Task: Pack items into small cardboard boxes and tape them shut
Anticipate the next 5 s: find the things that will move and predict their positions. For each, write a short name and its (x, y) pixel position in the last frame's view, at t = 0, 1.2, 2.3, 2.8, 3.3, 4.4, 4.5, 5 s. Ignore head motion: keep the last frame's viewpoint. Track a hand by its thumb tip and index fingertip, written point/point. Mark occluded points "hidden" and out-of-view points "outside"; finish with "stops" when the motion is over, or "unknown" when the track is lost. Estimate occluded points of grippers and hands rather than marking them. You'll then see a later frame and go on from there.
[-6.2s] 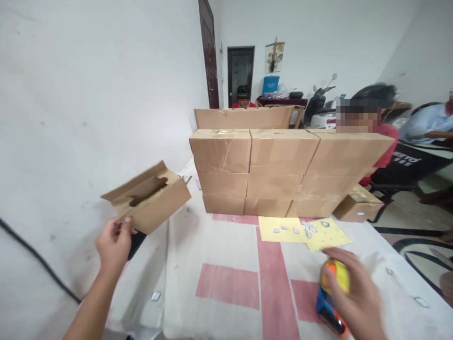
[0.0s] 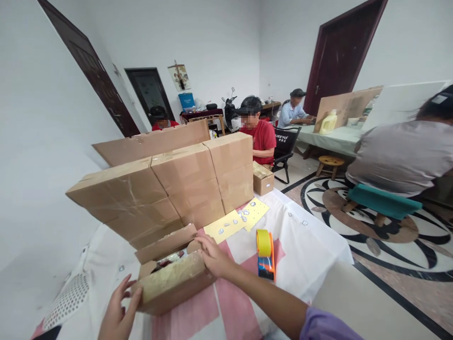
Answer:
orange and blue tape dispenser: (265, 254) (265, 254) (255, 265) (260, 272) (268, 249) (260, 248) stops
strip of clear tape: hidden hidden hidden (258, 323) (214, 299) (221, 269) (219, 262) (193, 260)
left hand: (138, 290)/(129, 277) (190, 279)/(184, 262) (254, 293)/(256, 311) (254, 302)/(258, 309) (209, 294)/(208, 292) (196, 291)/(196, 285) (182, 291)/(182, 286) (186, 281)/(177, 256)
right hand: (199, 251)/(193, 240) (264, 244)/(259, 241) (267, 242)/(260, 244) (269, 239)/(263, 248) (270, 231)/(267, 236) (247, 249)/(246, 254) (250, 236)/(251, 242) (200, 242)/(208, 246)

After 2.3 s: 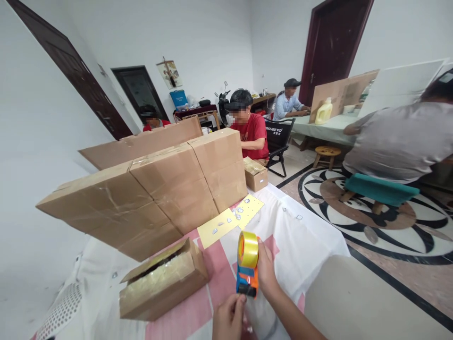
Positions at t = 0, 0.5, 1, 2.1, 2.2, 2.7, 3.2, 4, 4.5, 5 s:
orange and blue tape dispenser: (247, 263) (251, 271) (259, 247) (253, 245) stops
strip of clear tape: hidden (250, 322) (204, 302) (206, 273) (203, 266) (170, 269) (174, 255) hidden hidden hidden
left hand: (244, 293)/(247, 310) (245, 302)/(250, 308) (197, 299)/(199, 294) (183, 296)/(185, 289) (168, 297)/(170, 291) (176, 285)/(166, 260) (177, 286)/(174, 264) (174, 286)/(175, 270) (174, 285)/(174, 268) (174, 282)/(173, 266)
right hand: (258, 240)/(251, 241) (259, 237)/(254, 246) (259, 229)/(258, 233) (229, 252)/(228, 258) (231, 239)/(233, 245) (175, 249)/(187, 251) (177, 252)/(179, 251) (245, 203)/(247, 199) (246, 201)/(248, 202) (246, 203)/(250, 205)

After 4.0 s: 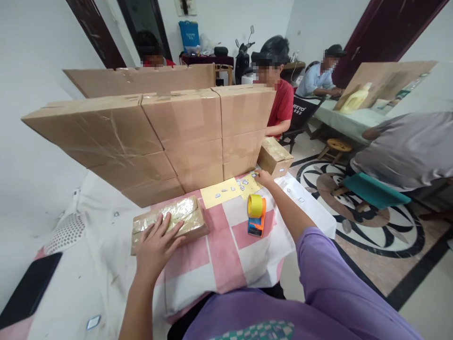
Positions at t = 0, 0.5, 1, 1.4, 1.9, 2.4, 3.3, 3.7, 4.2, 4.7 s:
small cardboard box: (168, 225) (171, 225) (173, 224) (174, 223) (174, 222) (173, 222) (175, 227) (169, 233) (278, 200) (326, 193)
small white label sticker: (253, 175) (255, 174) (261, 179) (242, 191) (205, 215) (203, 216) hidden hidden hidden hidden
left hand: (181, 234)/(182, 222) (181, 234)/(181, 220) (180, 232)/(181, 218) (179, 237)/(180, 224) (178, 239)/(181, 223) (177, 237)/(181, 223) (174, 240)/(179, 225) (165, 252)/(170, 240) (249, 270)/(252, 251) (266, 259)/(277, 261)
right hand: (253, 177)/(255, 174) (254, 175)/(255, 176) (257, 176)/(260, 179) (239, 192)/(237, 186) (204, 218)/(202, 217) (203, 226)/(198, 217) (198, 243)/(205, 209) unknown

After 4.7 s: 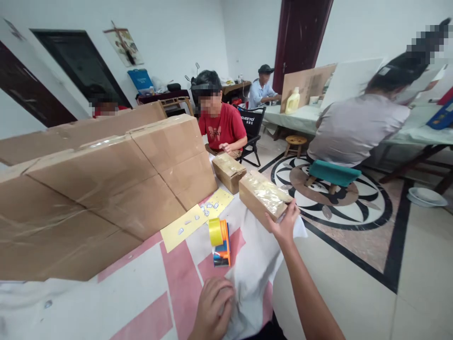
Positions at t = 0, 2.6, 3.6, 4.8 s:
small cardboard box: (265, 199) (229, 175) stops
red snack packet: hidden (26, 275) (37, 279) (37, 279)
left hand: (225, 298)/(236, 296) outside outside outside
right hand: (266, 214)/(296, 199) outside/(162, 334) outside/(166, 334) (160, 333)/(168, 254)

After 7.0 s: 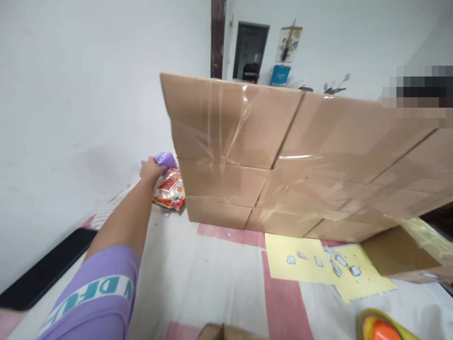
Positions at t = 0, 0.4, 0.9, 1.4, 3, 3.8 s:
purple tissue pack: (165, 161) (113, 135) hidden hidden hidden hidden
left hand: (170, 167)/(160, 163) (115, 144)/(87, 135) unknown

